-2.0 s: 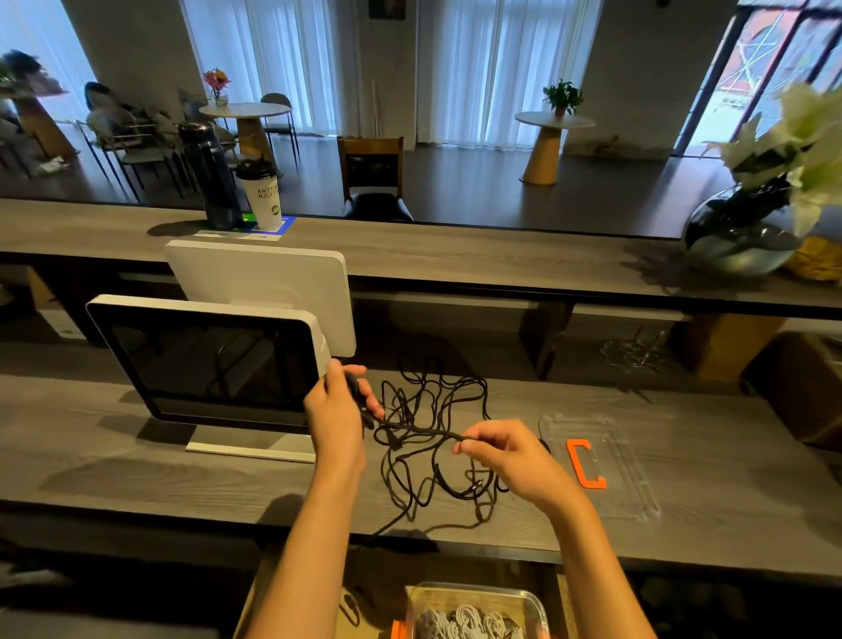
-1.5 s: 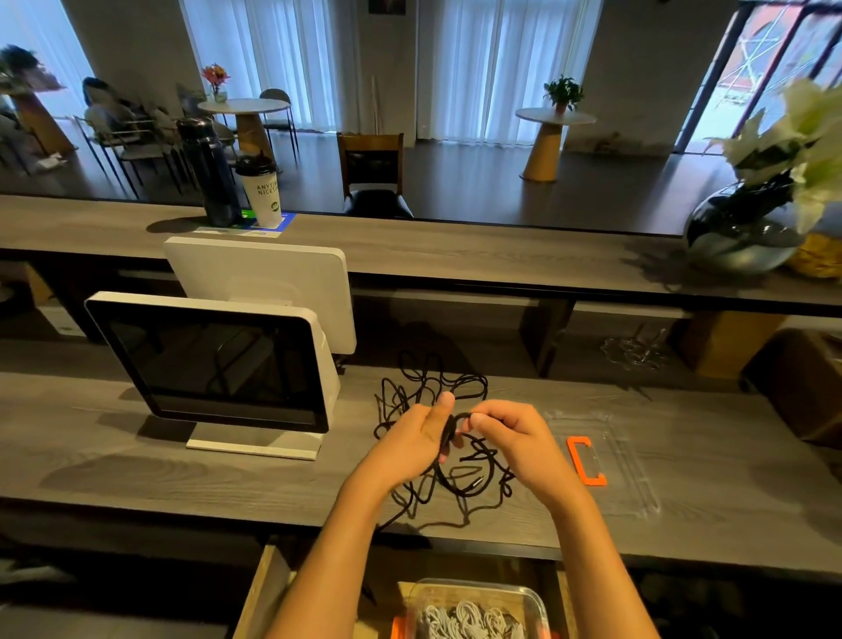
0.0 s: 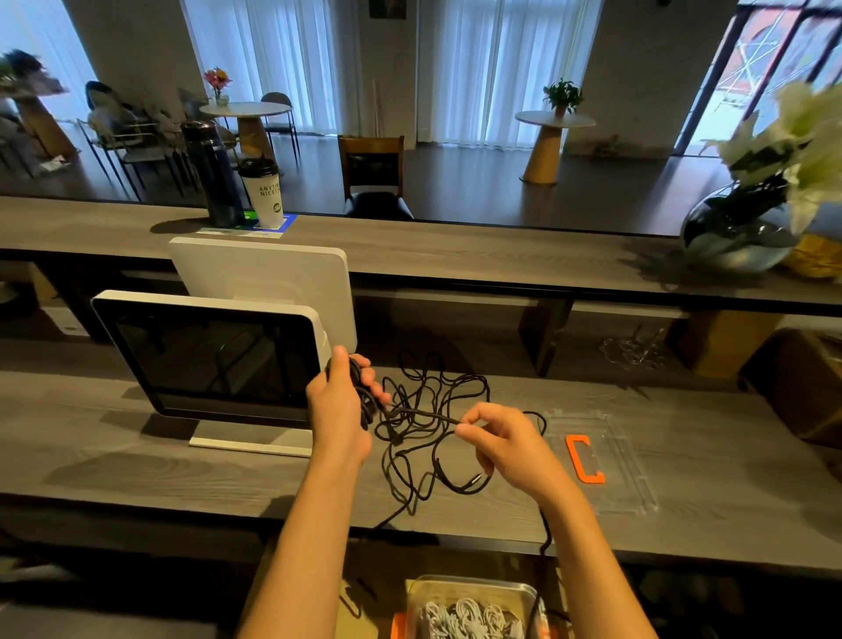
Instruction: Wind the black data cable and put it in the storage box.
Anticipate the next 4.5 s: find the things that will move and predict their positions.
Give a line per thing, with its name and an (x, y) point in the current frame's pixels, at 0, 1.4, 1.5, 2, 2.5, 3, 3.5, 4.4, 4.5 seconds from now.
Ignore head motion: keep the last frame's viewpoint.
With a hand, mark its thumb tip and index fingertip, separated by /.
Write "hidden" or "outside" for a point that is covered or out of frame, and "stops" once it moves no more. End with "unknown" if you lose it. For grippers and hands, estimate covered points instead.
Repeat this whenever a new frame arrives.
thick black data cable: (395, 412) (407, 410) (393, 409) (407, 442) (457, 446) (410, 423) (366, 417) (418, 415) (407, 412)
left hand: (338, 348)/(367, 361) (395, 368)/(423, 387) (368, 362)/(404, 360) (411, 364)/(406, 396) (486, 465)/(475, 477) (400, 377)/(423, 394) (342, 355)/(363, 370) (419, 377)/(438, 402) (392, 369)/(420, 381)
right hand: (454, 426)/(452, 435) (474, 409)/(471, 432) (471, 415)/(471, 435) (473, 423)/(461, 424) (473, 412)/(467, 417) (462, 420)/(462, 442) (481, 438)/(473, 443) (496, 403)/(484, 416) (486, 409)/(476, 422)

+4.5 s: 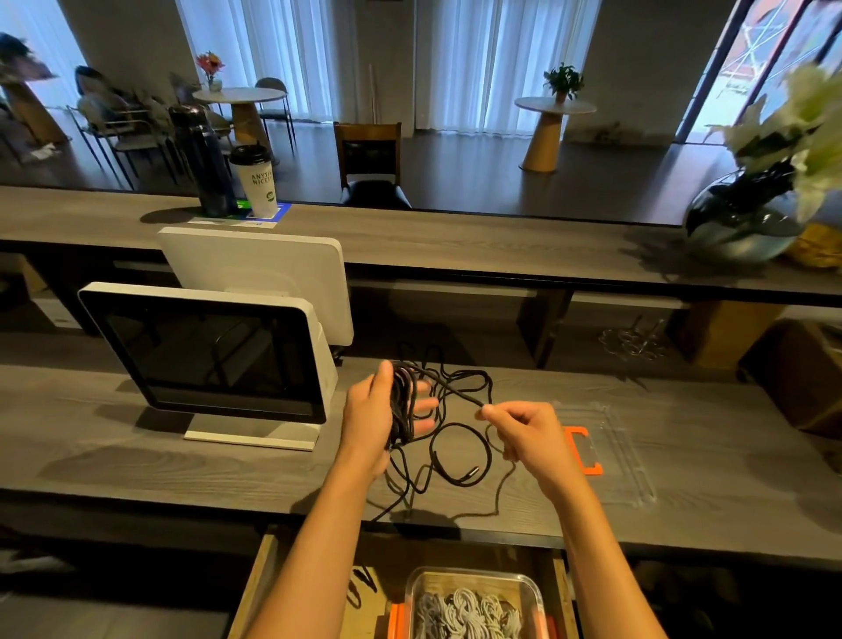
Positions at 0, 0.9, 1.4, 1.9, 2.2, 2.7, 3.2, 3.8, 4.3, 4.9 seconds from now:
thick black data cable: (403, 407) (446, 434) (406, 407) (358, 393) (397, 407) (449, 456) (368, 384) (430, 462) (420, 428) (335, 388)
left hand: (388, 363)/(416, 375) (482, 436)/(455, 459) (411, 366)/(432, 384) (334, 348)/(360, 357) (415, 363)/(412, 387) (478, 422)/(473, 454) (339, 347)/(382, 341) (479, 424)/(448, 450) (435, 387)/(438, 420) (308, 347)/(339, 358)
right hand: (483, 403)/(473, 417) (469, 409)/(465, 406) (470, 412)/(480, 444) (478, 430)/(473, 429) (475, 415)/(466, 416) (475, 400)/(478, 421) (476, 409)/(473, 432) (467, 403)/(456, 416) (473, 405)/(469, 423) (490, 422)/(478, 425)

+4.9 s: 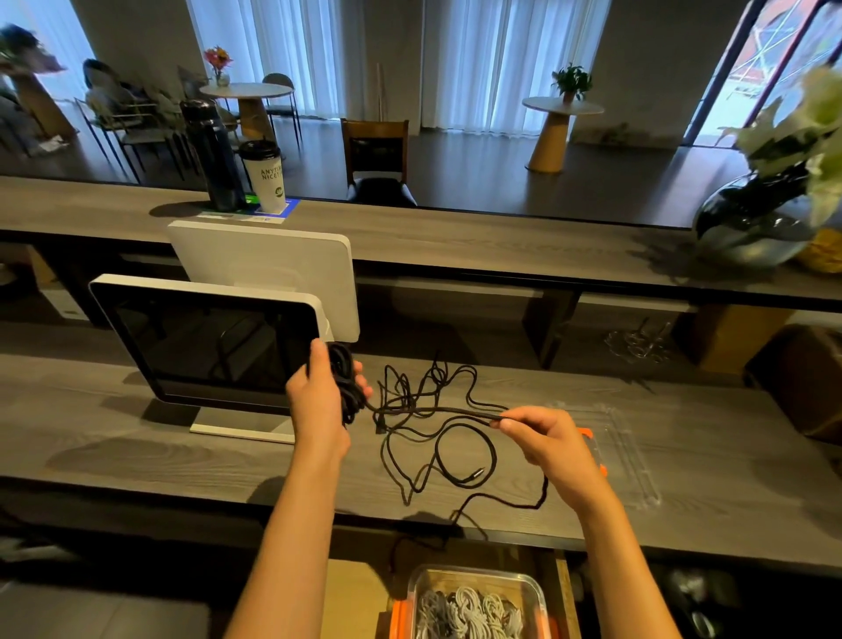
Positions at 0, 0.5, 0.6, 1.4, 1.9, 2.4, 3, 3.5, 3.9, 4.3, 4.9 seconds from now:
thick black data cable: (345, 383) (439, 485) (448, 484) (355, 390) (444, 468) (423, 420) (372, 397) (447, 485) (436, 427) (427, 408) (465, 402)
left hand: (319, 343)/(349, 354) (498, 458)/(459, 472) (500, 462)/(474, 475) (329, 352)/(354, 358) (496, 430)/(462, 460) (429, 373)/(441, 394) (354, 350)/(366, 361) (496, 474)/(473, 480) (440, 381)/(451, 402) (401, 383)/(415, 376) (451, 392)/(465, 375)
right hand: (499, 421)/(487, 424) (486, 396)/(472, 407) (489, 396)/(476, 405) (489, 426)/(480, 430) (486, 399)/(476, 413) (491, 407)/(482, 421) (491, 428)/(482, 425) (474, 415)/(467, 416) (477, 404)/(466, 414) (443, 393)/(425, 414) (490, 385)/(470, 385)

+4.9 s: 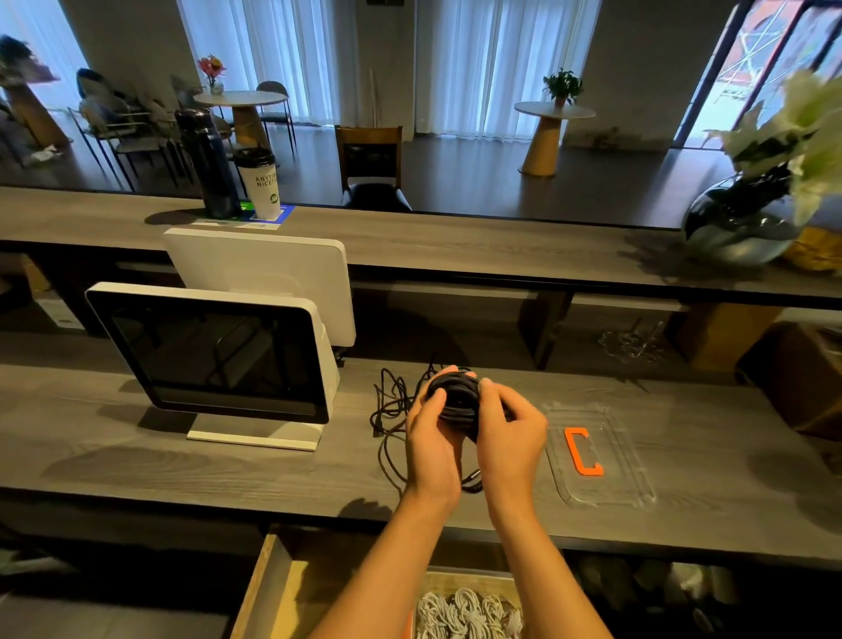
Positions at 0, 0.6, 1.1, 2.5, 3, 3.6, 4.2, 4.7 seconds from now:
thick black data cable: (459, 402) (463, 429) (418, 387) (445, 428) (435, 401) (406, 405) (429, 427) (436, 424)
left hand: (445, 392)/(459, 376) (420, 377)/(440, 406) (397, 361)/(395, 380) (413, 378)/(427, 414) (390, 382)/(413, 403) (375, 361)/(381, 400) (421, 382)/(420, 409) (439, 387)/(454, 411)
right hand: (483, 385)/(464, 385) (489, 386)/(456, 413) (424, 451)/(412, 449) (462, 405)/(444, 397) (436, 402)/(426, 426) (393, 463)/(388, 477) (424, 429)/(436, 419) (437, 440)/(446, 423)

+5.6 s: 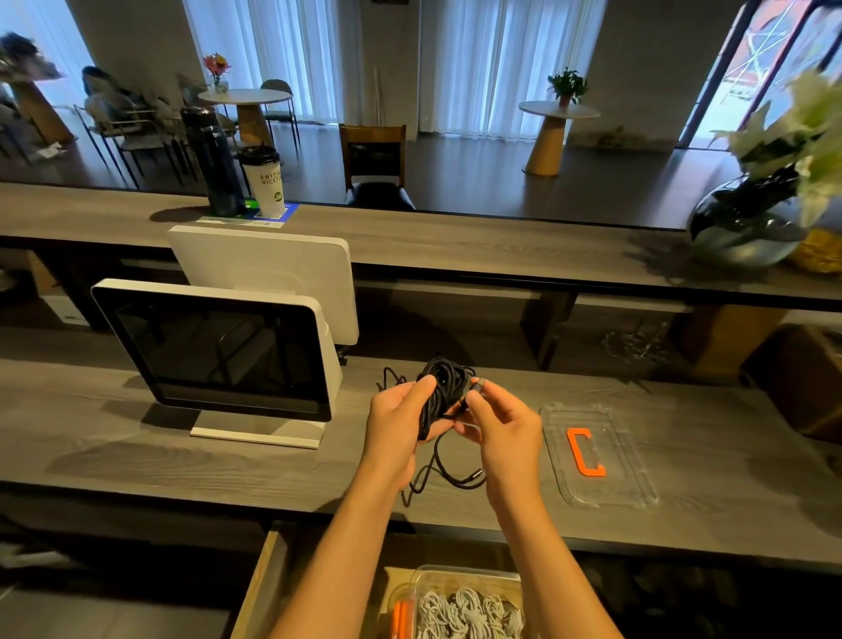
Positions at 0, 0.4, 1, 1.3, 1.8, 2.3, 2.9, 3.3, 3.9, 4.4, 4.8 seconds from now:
thick black data cable: (445, 394) (451, 391) (455, 394) (453, 397) (453, 395) (453, 395) (461, 407) (460, 448) (458, 611) outside outside
left hand: (432, 381)/(447, 380) (450, 382)/(459, 383) (454, 385)/(459, 382) (452, 388)/(458, 389) (452, 391)/(459, 388) (448, 387)/(457, 386) (451, 402)/(462, 399) (454, 443)/(462, 438) (447, 571)/(461, 586) (431, 525)/(445, 553) (424, 462)/(438, 496)
right hand: (471, 394)/(463, 381) (470, 383)/(458, 388) (481, 390)/(467, 392) (482, 395)/(481, 395) (478, 397)/(472, 395) (479, 393)/(474, 384) (485, 413)/(481, 406) (481, 448)/(482, 440) (471, 571)/(455, 577) (483, 543)/(468, 548) (476, 475)/(484, 477)

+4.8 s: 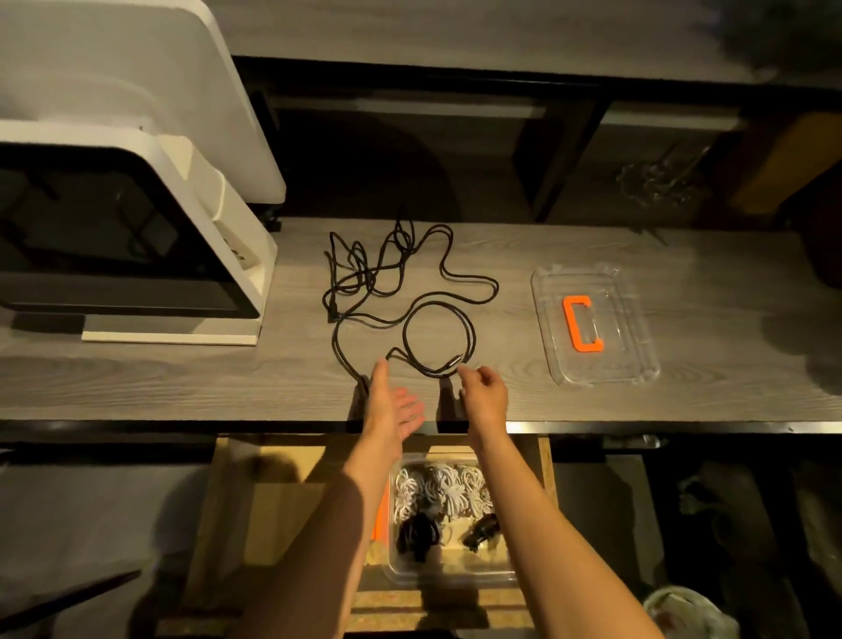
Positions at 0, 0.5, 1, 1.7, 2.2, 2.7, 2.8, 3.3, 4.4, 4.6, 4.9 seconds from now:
black data cable with silver plug: (401, 300) (399, 306) (412, 310) (422, 286) (454, 291) (476, 327) (475, 333) (438, 302) (432, 329) (426, 322) (437, 334)
left hand: (389, 361)/(409, 390) (367, 364)/(370, 353) (337, 293)/(374, 289) (434, 98)/(444, 178) outside (335, 112)/(422, 187) (363, 116)/(446, 167) outside (431, 246)/(416, 309) (386, 242)/(387, 294) (392, 230)/(384, 304)
right hand: (454, 368)/(463, 366) (466, 348)/(458, 343) (487, 326)/(468, 321) (450, 192)/(437, 161) (466, 250)/(461, 286) (503, 128)/(465, 185) (474, 130)/(438, 199) (464, 280)/(488, 322) (549, 145)/(511, 155) (548, 186)/(503, 193) (460, 215)/(423, 226)

